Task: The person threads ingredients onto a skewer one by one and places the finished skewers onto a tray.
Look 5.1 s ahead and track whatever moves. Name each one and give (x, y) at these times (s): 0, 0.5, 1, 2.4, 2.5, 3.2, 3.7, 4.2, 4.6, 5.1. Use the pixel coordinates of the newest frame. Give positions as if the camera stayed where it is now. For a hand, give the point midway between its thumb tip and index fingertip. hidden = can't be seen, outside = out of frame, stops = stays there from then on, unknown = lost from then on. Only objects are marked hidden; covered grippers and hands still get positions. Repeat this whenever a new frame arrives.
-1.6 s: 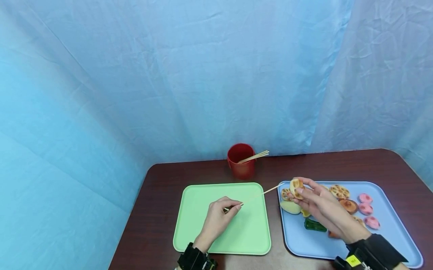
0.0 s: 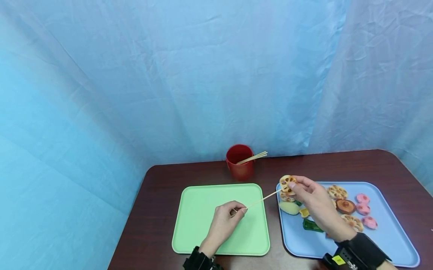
wooden skewer: (262, 200) (266, 198) (271, 196) (265, 193) (263, 194) (261, 195) (260, 196) (259, 196) (259, 201) (260, 201)
lotus root slice: (288, 184) (286, 184) (288, 181) (262, 196) (260, 197) (258, 198) (256, 199) (255, 200) (256, 205) (256, 205)
pale yellow vegetable slice: (289, 208) (289, 208) (289, 208) (289, 208) (289, 208) (288, 207) (288, 207) (288, 208) (289, 196) (293, 183)
left hand: (248, 208) (254, 207) (261, 206) (258, 204) (257, 205) (254, 206) (253, 207) (252, 208) (252, 212) (252, 212)
right hand: (290, 180) (287, 181) (288, 180) (288, 190) (288, 195) (290, 204) (290, 206) (290, 207) (291, 196) (296, 180)

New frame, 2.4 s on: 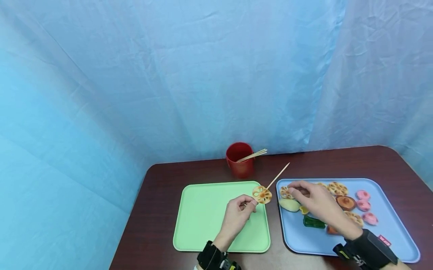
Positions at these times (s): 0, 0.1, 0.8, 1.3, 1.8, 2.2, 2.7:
wooden skewer: (265, 191) (263, 191) (261, 192) (260, 193) (259, 194) (259, 199) (260, 199)
lotus root slice: (262, 194) (260, 195) (258, 196) (257, 197) (255, 198) (257, 202) (256, 203)
pale yellow vegetable slice: (290, 205) (290, 205) (288, 204) (288, 205) (289, 205) (289, 193) (293, 180)
left hand: (258, 202) (257, 202) (254, 203) (253, 205) (252, 206) (253, 210) (252, 210)
right hand: (288, 188) (288, 193) (290, 202) (290, 204) (290, 204) (291, 193) (296, 178)

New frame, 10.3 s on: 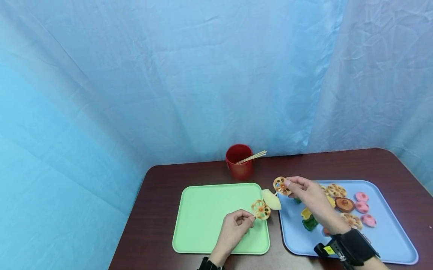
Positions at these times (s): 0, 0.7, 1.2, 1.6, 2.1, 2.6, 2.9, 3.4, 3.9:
wooden skewer: (267, 203) (267, 200) (265, 201) (262, 203) (242, 198) (213, 202) (200, 208) (191, 213) (189, 216)
lotus root slice: (260, 210) (260, 206) (257, 209) (253, 209) (236, 206) (210, 208) (198, 213) (189, 215) (189, 217)
pale yellow vegetable slice: (271, 200) (271, 197) (269, 199) (264, 201) (245, 195) (216, 196) (203, 200) (192, 203) (192, 206)
lotus root slice: (282, 186) (279, 186) (275, 188) (273, 191) (251, 184) (220, 183) (205, 188) (193, 193) (193, 195)
left hand: (256, 218) (253, 215) (253, 215) (248, 215) (233, 214) (209, 217) (199, 222) (191, 224) (189, 224)
right hand: (285, 181) (282, 185) (278, 187) (276, 188) (281, 184) (286, 184) stops

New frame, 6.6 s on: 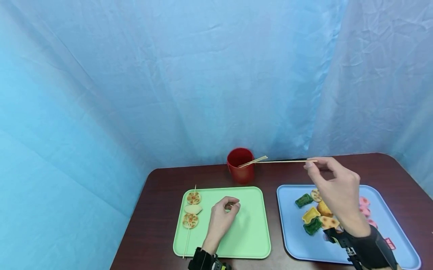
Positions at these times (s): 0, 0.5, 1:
wooden skewer: (281, 161) (315, 160) (298, 151)
left hand: (240, 202) (241, 200) (246, 192)
right hand: (309, 164) (351, 159) (337, 167)

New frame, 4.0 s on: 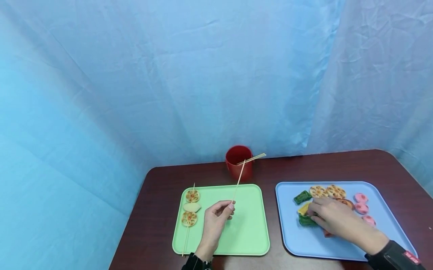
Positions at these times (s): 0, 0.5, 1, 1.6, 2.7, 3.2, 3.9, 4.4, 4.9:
wooden skewer: (237, 188) (244, 191) (254, 201) (262, 207) (261, 208) (263, 207) (266, 203) stops
green pepper piece: (308, 221) (302, 199) (298, 185) (290, 181) (285, 182) (284, 184) (275, 190) (266, 199) (263, 205)
left hand: (235, 203) (238, 207) (246, 213) (251, 218) (252, 219) (253, 219) (258, 215) (263, 210) (263, 213)
right hand: (310, 218) (306, 199) (303, 184) (294, 180) (291, 183) (290, 183) (279, 188) (270, 198) (268, 201)

